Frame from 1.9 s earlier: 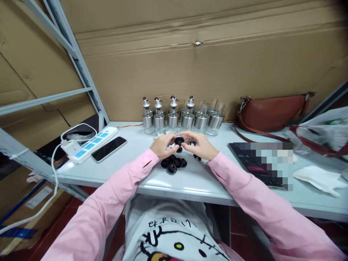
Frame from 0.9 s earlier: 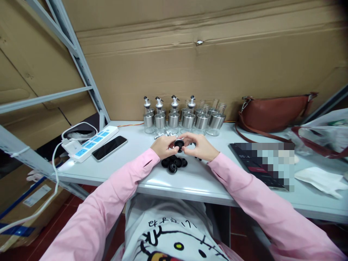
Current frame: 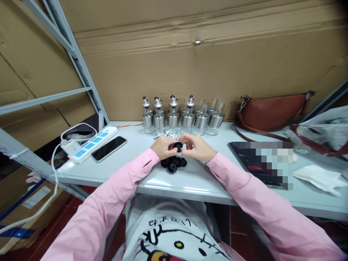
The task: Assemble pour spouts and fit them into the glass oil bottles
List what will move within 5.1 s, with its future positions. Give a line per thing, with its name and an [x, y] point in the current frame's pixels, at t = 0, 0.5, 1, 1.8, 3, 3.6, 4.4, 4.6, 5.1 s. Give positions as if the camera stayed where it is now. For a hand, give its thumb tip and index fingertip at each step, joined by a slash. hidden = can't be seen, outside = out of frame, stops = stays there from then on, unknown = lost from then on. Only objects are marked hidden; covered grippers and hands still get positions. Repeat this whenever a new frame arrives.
black spout lever: hidden hidden hidden hidden hidden [194, 139] [183, 131] [181, 131] [180, 134]
left hand: [177, 150]/[173, 151] [176, 150]/[172, 151] [176, 149]/[172, 150] [176, 148]/[173, 147] [175, 146]/[179, 139] [174, 146]/[179, 143] [179, 148]/[178, 128] [179, 148]/[178, 127] [179, 147]/[179, 130]
right hand: [182, 150]/[178, 144] [183, 150]/[179, 145] [182, 149]/[180, 145] [183, 147]/[177, 139] [187, 138]/[184, 137] [194, 139]/[193, 140] [185, 134]/[189, 135] [183, 135]/[187, 136] [180, 138]/[185, 138]

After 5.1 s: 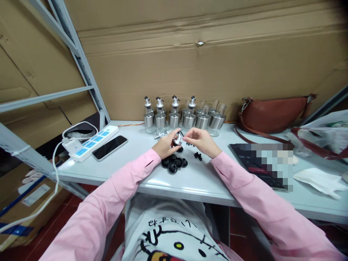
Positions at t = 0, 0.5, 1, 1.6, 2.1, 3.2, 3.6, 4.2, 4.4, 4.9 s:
silver pour spout with black stopper: [178, 140] [179, 139] [180, 141] [181, 142] [181, 141] [213, 113] [208, 110] [209, 110] [224, 108] [218, 121]
black spout lever: [181, 134] [182, 134] [184, 136] [184, 137] [185, 135] [214, 113] [209, 108] [209, 109] [224, 107] [222, 119]
glass oil bottle with steel sleeve: [202, 121] [202, 121] [202, 121] [202, 121] [202, 121] [202, 121] [202, 121] [199, 118] [208, 116] [202, 146]
left hand: [180, 147]/[181, 130] [181, 147]/[182, 131] [181, 148]/[184, 133] [182, 149]/[185, 134] [184, 149]/[185, 131] [183, 148]/[186, 148] [184, 176]/[189, 169] [181, 164]/[185, 166] [181, 164]/[184, 165] [185, 171]/[185, 164]
right hand: [181, 138]/[186, 139] [183, 137]/[185, 136] [185, 141]/[180, 139] [185, 142]/[183, 142] [184, 140]/[181, 142] [208, 110]/[210, 117] [203, 113]/[205, 103] [206, 109]/[206, 107] [215, 102]/[220, 104] [202, 127]/[210, 128]

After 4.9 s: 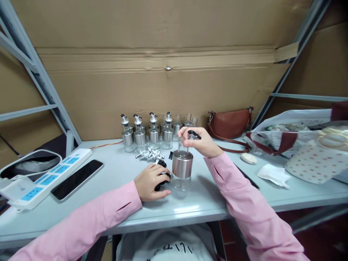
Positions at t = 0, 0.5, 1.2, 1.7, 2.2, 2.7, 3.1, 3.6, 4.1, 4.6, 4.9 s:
silver pour spout with black stopper: hidden [193, 150] [185, 157] [179, 158] [181, 158] [181, 159] [181, 160] [178, 165] [191, 128] [188, 128] [177, 127]
black spout lever: hidden [196, 147] [186, 143] [181, 148] [182, 151] [182, 151] [183, 153] [180, 160] [193, 122] [189, 123] [178, 122]
glass oil bottle with steel sleeve: [182, 165] [181, 176] [180, 185] [175, 186] [176, 187] [176, 190] [178, 188] [175, 191] [190, 146] [186, 145] [176, 142]
left hand: [170, 192]/[169, 183] [172, 192]/[169, 183] [170, 186]/[169, 184] [169, 184]/[169, 184] stops
right hand: [180, 144]/[187, 143] [183, 157]/[185, 153] [182, 132]/[183, 151] [176, 139]/[181, 154] [173, 145]/[180, 158] [173, 149]/[181, 160] [194, 171]/[173, 155] [192, 166]/[177, 158] [194, 122]/[194, 124] [187, 130]/[188, 124] [184, 141]/[187, 128]

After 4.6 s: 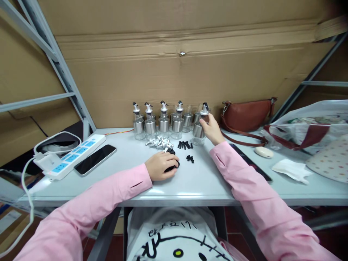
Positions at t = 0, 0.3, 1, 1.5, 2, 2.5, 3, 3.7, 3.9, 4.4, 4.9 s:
silver pour spout with black stopper: [204, 110] [192, 108] stops
black spout lever: [206, 105] [194, 103] stops
glass oil bottle with steel sleeve: [200, 130] [189, 126] stops
silver spout body: hidden hidden hidden [154, 143] [155, 144] [156, 146] [160, 145] [157, 148] [158, 148] [159, 149] [167, 149]
black round stopper: [171, 152] [171, 152] [171, 152] [171, 152] [171, 152] [174, 153] [184, 153] [182, 152] [175, 147] [170, 157] [170, 157]
left hand: [176, 169]/[177, 169] [176, 169]/[177, 169] [157, 144]/[162, 143] [154, 149]/[155, 136] [158, 149]/[158, 140] [159, 150]/[159, 140] [163, 147]/[167, 141] [160, 145]/[162, 145] [162, 146]/[162, 147] [163, 148]/[163, 149] [164, 150]/[165, 151]
right hand: [199, 120]/[200, 114] [194, 131]/[198, 118] [194, 131]/[189, 127] [176, 143]/[173, 145] [172, 150]/[167, 150] [173, 148]/[169, 147] [172, 143]/[172, 137] [181, 152]/[183, 150] [176, 153]/[178, 150] [175, 156]/[172, 158] [175, 151]/[176, 150]

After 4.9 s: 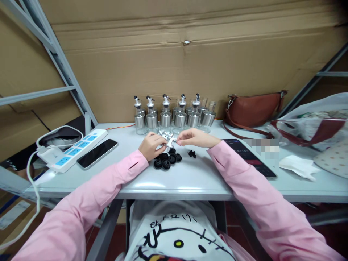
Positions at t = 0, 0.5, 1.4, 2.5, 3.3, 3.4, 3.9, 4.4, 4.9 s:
small black spout cap: hidden hidden [185, 145] [177, 138] stops
right hand: [178, 146]/[178, 145] [190, 151]/[190, 150] [186, 146]/[186, 147] [177, 138]/[178, 138] [177, 140]/[178, 136] [177, 140]/[177, 136] [177, 141]/[177, 137] [178, 137]/[173, 133] [178, 140]/[170, 132]

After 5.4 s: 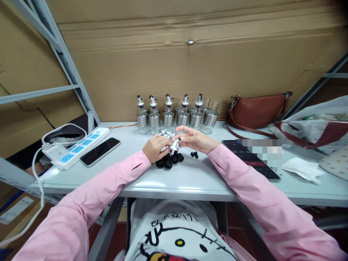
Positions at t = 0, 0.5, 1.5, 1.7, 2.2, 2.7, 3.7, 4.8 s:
silver spout body: [175, 146] [174, 146] [173, 144] [176, 139] [184, 133] [183, 132] [182, 149] [184, 136]
round silver spout collar: [175, 148] [174, 148] [173, 146] [176, 141] [184, 134] [183, 134] [181, 150] [184, 138]
black round stopper: [175, 159] [175, 159] [175, 159] [175, 159] [175, 159] [173, 159] [177, 146] [174, 138]
left hand: [170, 147]/[170, 148] [170, 147]/[170, 148] [170, 145]/[169, 146] [172, 148]/[172, 143] [172, 161]/[174, 153] [171, 162]/[179, 157] [173, 149]/[176, 148] [169, 142]/[171, 139]
right hand: [180, 139]/[177, 132] [179, 139]/[177, 132] [174, 143]/[175, 145] [175, 139]/[177, 142] [181, 128]/[182, 131] [181, 128]/[182, 132] [177, 144]/[176, 145] [183, 133]/[182, 134]

